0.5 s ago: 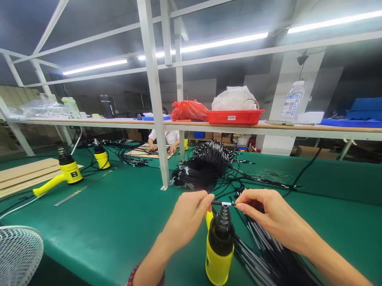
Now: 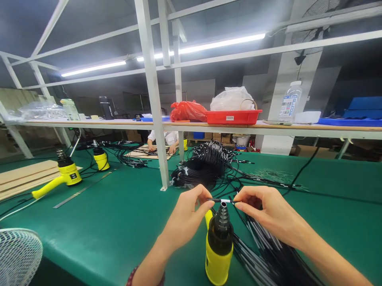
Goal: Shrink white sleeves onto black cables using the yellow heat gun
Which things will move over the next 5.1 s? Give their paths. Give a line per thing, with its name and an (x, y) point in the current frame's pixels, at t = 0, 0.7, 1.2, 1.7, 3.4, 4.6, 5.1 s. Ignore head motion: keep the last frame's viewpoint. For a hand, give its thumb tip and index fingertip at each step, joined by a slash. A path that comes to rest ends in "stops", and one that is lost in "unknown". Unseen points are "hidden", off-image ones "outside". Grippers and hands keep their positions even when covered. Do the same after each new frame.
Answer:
black cable with white sleeve: hidden hidden hidden hidden (232, 226) (232, 211) (229, 214)
left hand: (214, 199)/(212, 205) (213, 198)/(211, 204) (211, 197)/(210, 205) (211, 194)/(207, 211) (187, 212)/(185, 222) (191, 205)/(191, 216) (214, 210)/(209, 228)
right hand: (235, 202)/(236, 210) (233, 203)/(238, 212) (234, 204)/(244, 216) (233, 203)/(245, 220) (236, 221)/(239, 220) (263, 220)/(260, 234) unknown

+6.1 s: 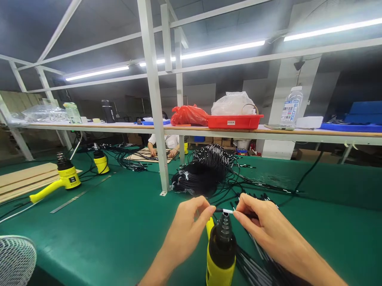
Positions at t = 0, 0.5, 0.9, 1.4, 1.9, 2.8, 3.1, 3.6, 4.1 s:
black cable with white sleeve: (227, 211) (227, 210) (226, 212) (227, 210) (226, 212) (224, 211) (225, 210) (228, 210) (247, 211)
left hand: (213, 204)/(210, 220) (212, 207)/(212, 214) (214, 203)/(210, 224) (215, 206)/(213, 212) (212, 200)/(206, 221) (210, 204)/(209, 215) (212, 200)/(209, 221) (213, 205)/(214, 211) (198, 209)/(195, 217)
right hand: (233, 211)/(245, 224) (234, 210)/(241, 223) (235, 212)/(242, 225) (235, 211)/(238, 223) (235, 210)/(238, 224) (234, 212)/(243, 228) (234, 213)/(242, 227) (239, 211)/(242, 222) (249, 212)/(251, 213)

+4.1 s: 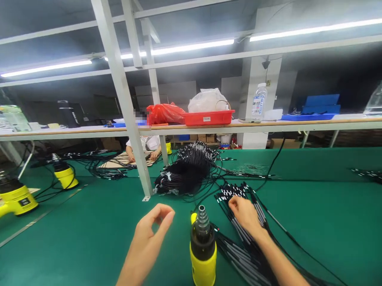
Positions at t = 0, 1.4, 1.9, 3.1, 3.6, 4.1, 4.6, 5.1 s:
black cable with white sleeve: hidden (222, 211) (207, 209) (203, 207) stops
left hand: (175, 210)/(173, 219) (179, 209)/(183, 221) (191, 201)/(186, 224) (189, 201)/(188, 224) (190, 204)/(189, 216) (188, 202)/(188, 211) (190, 207)/(193, 215) (189, 207)/(190, 217)
right hand: (230, 203)/(231, 203) (227, 212)/(242, 231) (213, 206)/(224, 219) (213, 203)/(216, 216) (213, 205)/(216, 214) stops

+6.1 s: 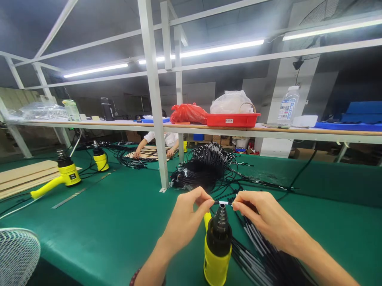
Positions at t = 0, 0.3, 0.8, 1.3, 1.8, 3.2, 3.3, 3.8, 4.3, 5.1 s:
black cable with white sleeve: hidden hidden hidden (234, 230) (257, 186) (223, 201) stops
left hand: (212, 199)/(211, 209) (210, 197)/(211, 194) (190, 202)/(188, 210) (188, 206)/(185, 214) (189, 199)/(188, 209) (212, 202)/(214, 201) (212, 203)/(215, 201) (211, 202)/(217, 201) (211, 204)/(216, 202) (211, 194)/(203, 214)
right hand: (233, 200)/(240, 216) (234, 198)/(239, 210) (242, 217)/(243, 219) (236, 230)/(239, 231) (263, 195)/(260, 205) (230, 200)/(238, 212) (230, 200)/(237, 211) (231, 201)/(237, 211) (232, 202)/(236, 211) (233, 200)/(241, 218)

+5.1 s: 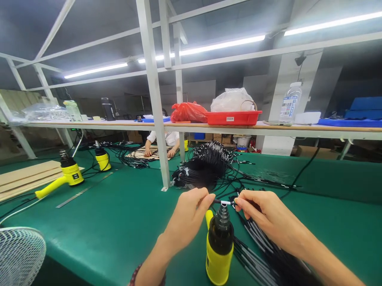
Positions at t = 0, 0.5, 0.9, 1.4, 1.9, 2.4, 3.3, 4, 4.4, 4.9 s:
black cable with white sleeve: (226, 203) (224, 201) (223, 203) (246, 179) hidden hidden hidden hidden hidden hidden
black cable with white sleeve: hidden hidden hidden hidden hidden (231, 228) (238, 222) (225, 201) stops
left hand: (213, 193)/(205, 212) (212, 194)/(210, 207) (210, 189)/(202, 216) (201, 188)/(203, 188) (189, 204)/(185, 216) (182, 206)/(177, 219) (216, 205)/(215, 224) (214, 194)/(209, 215) (215, 196)/(210, 211) (212, 194)/(209, 209)
right hand: (235, 198)/(243, 216) (234, 203)/(240, 215) (233, 202)/(243, 221) (251, 184)/(251, 190) (232, 235)/(236, 235) (233, 229)/(236, 232) (243, 220)/(253, 239) (231, 199)/(241, 210) (231, 199)/(238, 208) (234, 200)/(240, 215)

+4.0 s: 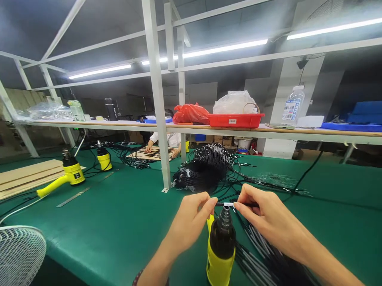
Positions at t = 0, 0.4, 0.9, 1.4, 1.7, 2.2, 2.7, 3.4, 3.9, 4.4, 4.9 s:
black cable with white sleeve: (228, 204) (227, 204) (227, 204) (227, 204) (227, 203) (228, 203) (227, 205) (226, 204) (245, 207) hidden hidden
black cable with white sleeve: hidden hidden hidden hidden hidden hidden hidden hidden hidden (230, 226) (251, 192)
left hand: (216, 197)/(211, 218) (217, 198)/(213, 214) (215, 196)/(211, 211) (215, 199)/(209, 211) (214, 195)/(210, 213) (215, 200)/(212, 208) (213, 193)/(206, 217) (213, 195)/(207, 215) (200, 198)/(198, 204) (195, 203)/(191, 210) (197, 198)/(193, 207)
right hand: (234, 201)/(244, 213) (234, 202)/(241, 211) (237, 203)/(243, 218) (236, 204)/(241, 215) (239, 204)/(240, 217) (240, 206)/(246, 217) (239, 206)/(246, 225) (237, 205)/(245, 223) (248, 209)/(251, 209) (230, 228)/(232, 227) (257, 194)/(264, 211)

